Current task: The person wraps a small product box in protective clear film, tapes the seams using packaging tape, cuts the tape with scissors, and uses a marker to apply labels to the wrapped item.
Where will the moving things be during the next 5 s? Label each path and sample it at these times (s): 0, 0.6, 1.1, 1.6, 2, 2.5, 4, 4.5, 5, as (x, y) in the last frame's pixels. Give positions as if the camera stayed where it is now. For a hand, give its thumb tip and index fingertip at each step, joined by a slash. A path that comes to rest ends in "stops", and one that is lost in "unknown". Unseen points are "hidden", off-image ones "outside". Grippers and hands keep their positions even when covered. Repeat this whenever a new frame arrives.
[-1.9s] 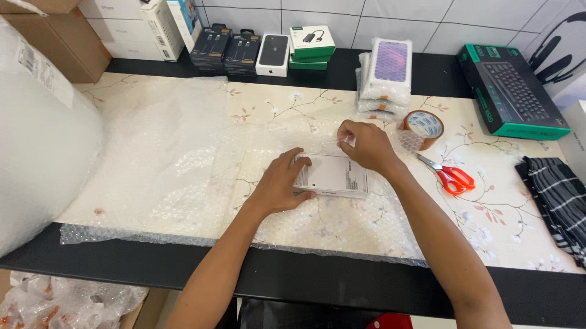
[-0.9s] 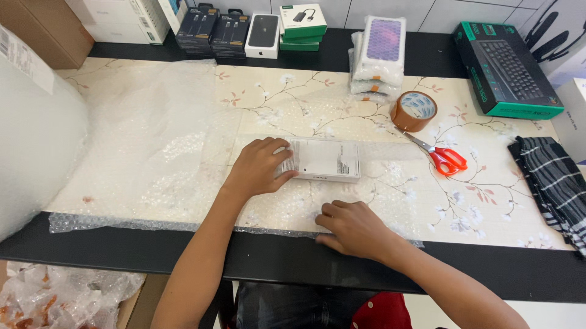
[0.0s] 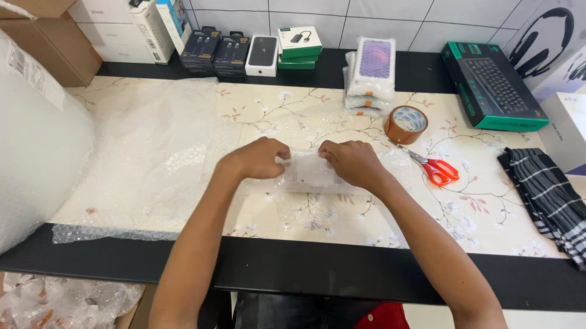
small white phone box: (316, 174) (321, 169) (319, 167) (324, 170) (313, 164) (303, 165) (323, 160) stops
clear bubble wrap sheet: (316, 172) (321, 167) (319, 165) (324, 166) (319, 178) (301, 171) (323, 160) (324, 157) (325, 149)
left hand: (282, 171)/(289, 164) (295, 141)/(295, 137) (303, 152)/(301, 153) (313, 182)/(310, 164) (290, 170)/(287, 161) (305, 163)/(289, 144) (326, 192)/(329, 186) (318, 174)/(319, 159) (313, 175)/(307, 147)
right hand: (326, 154)/(329, 157) (323, 149)/(325, 152) (330, 150)/(339, 150) (326, 150)/(326, 149) (333, 165)/(337, 167) (312, 179)/(319, 183) (346, 177)/(344, 165) (326, 170)/(327, 161) (343, 119)/(346, 121)

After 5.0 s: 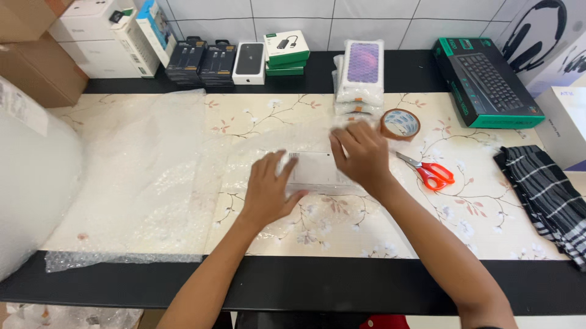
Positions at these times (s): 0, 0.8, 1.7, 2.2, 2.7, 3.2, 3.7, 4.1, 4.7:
clear bubble wrap sheet: (315, 163) (311, 157) (313, 153) (307, 152) (315, 169) (313, 168) (316, 173) (318, 169) (310, 171)
brown packing tape roll: (399, 127) (399, 127) (399, 127) (399, 127) (399, 127) (399, 127) (399, 127) (399, 127) (390, 141)
left hand: (304, 189)/(296, 162) (293, 185)/(277, 156) (325, 191)/(320, 181) (320, 190)/(320, 180) (315, 184)/(316, 182) (303, 183)/(299, 172) (298, 187)/(295, 181) (346, 178)/(339, 171) (360, 153)/(366, 125)
right hand: (330, 134)/(334, 134) (334, 192)/(345, 156) (337, 155)/(336, 140) (323, 123)/(321, 116) (324, 174)/(319, 175) (323, 180)/(322, 180) (331, 186)/(330, 188) (377, 152)/(379, 159) (412, 143)/(405, 135)

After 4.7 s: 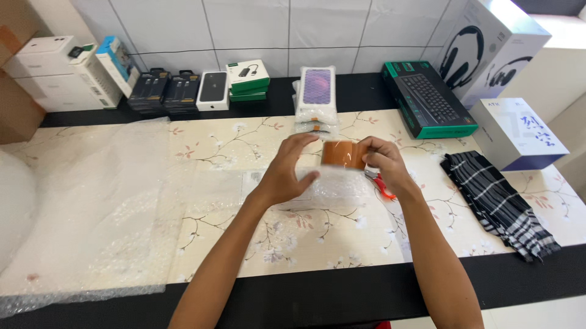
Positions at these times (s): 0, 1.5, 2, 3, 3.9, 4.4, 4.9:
brown packing tape roll: (343, 154) (282, 177) (288, 185) (291, 202) (296, 226) stops
left hand: (313, 167)/(315, 141) (303, 193)/(288, 173) (301, 193)/(291, 185) (293, 206)/(289, 215) (308, 224)/(296, 191) (307, 220)/(297, 195) (306, 214)/(301, 205)
right hand: (362, 155)/(356, 148) (309, 163)/(310, 162) (314, 168)/(315, 171) (309, 181)/(303, 175) (302, 202)/(294, 190) stops

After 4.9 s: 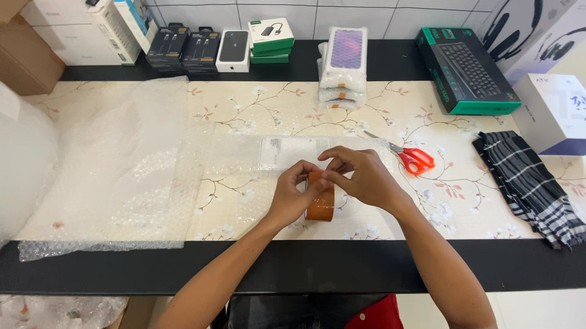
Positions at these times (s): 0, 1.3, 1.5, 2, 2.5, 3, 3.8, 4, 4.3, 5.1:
brown packing tape roll: (320, 196) (335, 187) (303, 188) (295, 192) (295, 190) (297, 190) (295, 192) (298, 193) (307, 170) (323, 165)
red-handled scissors: (407, 154) (421, 139) (389, 135) (350, 176) (338, 176) (337, 174) (343, 165) (335, 163) (328, 157) (328, 153)
short strip of brown tape: hidden hidden hidden hidden hidden hidden (284, 163) (277, 163) (266, 145) (283, 149)
left hand: (330, 184)/(324, 175) (341, 164)/(337, 163) (309, 165)/(305, 165) (295, 167)/(296, 168) (293, 166)/(296, 168) (296, 167)/(298, 170) (317, 196)/(284, 163) (322, 198)/(283, 164) (311, 155)/(268, 144) (305, 149)/(284, 149)
right hand: (326, 174)/(319, 162) (424, 155)/(436, 151) (401, 146)/(398, 128) (367, 189)/(358, 172) (356, 193)/(347, 175) (355, 187)/(343, 175) (359, 185)/(343, 178) (347, 181)/(338, 176) (336, 176)/(340, 158) (309, 186)/(332, 146)

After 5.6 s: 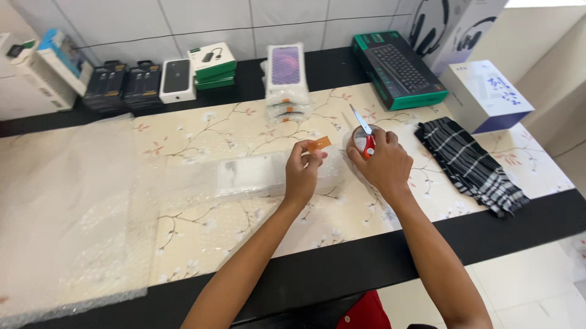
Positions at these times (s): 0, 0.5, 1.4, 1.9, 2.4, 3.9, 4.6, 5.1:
clear bubble wrap sheet: (252, 176) (252, 176) (253, 175) (250, 175) (247, 176) (250, 173) (247, 178) (238, 168)
short strip of brown tape: (319, 143) (311, 154) (257, 156) (261, 159) (246, 146) (241, 169) (247, 150) (223, 95)
left hand: (317, 148)/(313, 142) (311, 167)/(308, 152) (238, 200)/(235, 178) (223, 199)/(218, 182) (249, 207)/(250, 195) (261, 200)/(249, 187) (254, 203)/(258, 201) (267, 205)/(254, 185)
right hand: (349, 148)/(373, 132) (329, 144)/(328, 145) (269, 188)/(264, 162) (271, 188)/(265, 166) (263, 171)/(252, 152) (255, 191)/(248, 174) (262, 172)/(254, 163) (243, 121)/(229, 100)

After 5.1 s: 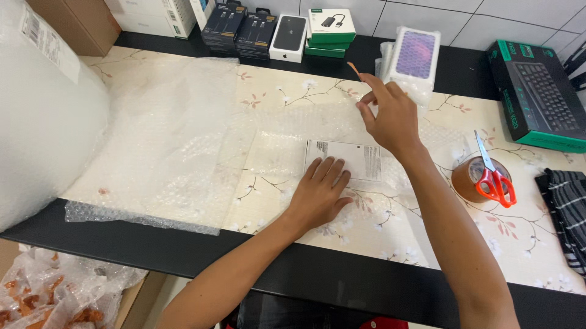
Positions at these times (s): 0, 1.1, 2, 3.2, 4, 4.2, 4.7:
small white phone box: (343, 161) (339, 160) (345, 159) (347, 161) (357, 162) (357, 162) (352, 162)
clear bubble wrap sheet: (341, 151) (347, 161) (346, 162) (348, 163) (358, 164) (358, 164) (353, 163)
short strip of brown tape: (354, 69) (329, 106) (336, 141) (376, 166) (372, 178) (396, 159) (391, 165)
left hand: (353, 197)/(348, 172) (358, 197)/(347, 168) (332, 175)/(335, 174) (355, 182)/(358, 166) (368, 180)/(363, 175) (373, 185)/(363, 141) (353, 177)/(354, 173)
right hand: (361, 103)/(359, 76) (343, 143)/(337, 116) (343, 176)/(342, 148) (401, 156)/(387, 164) (371, 185)/(372, 176) (399, 168)/(401, 165) (395, 170)/(394, 168)

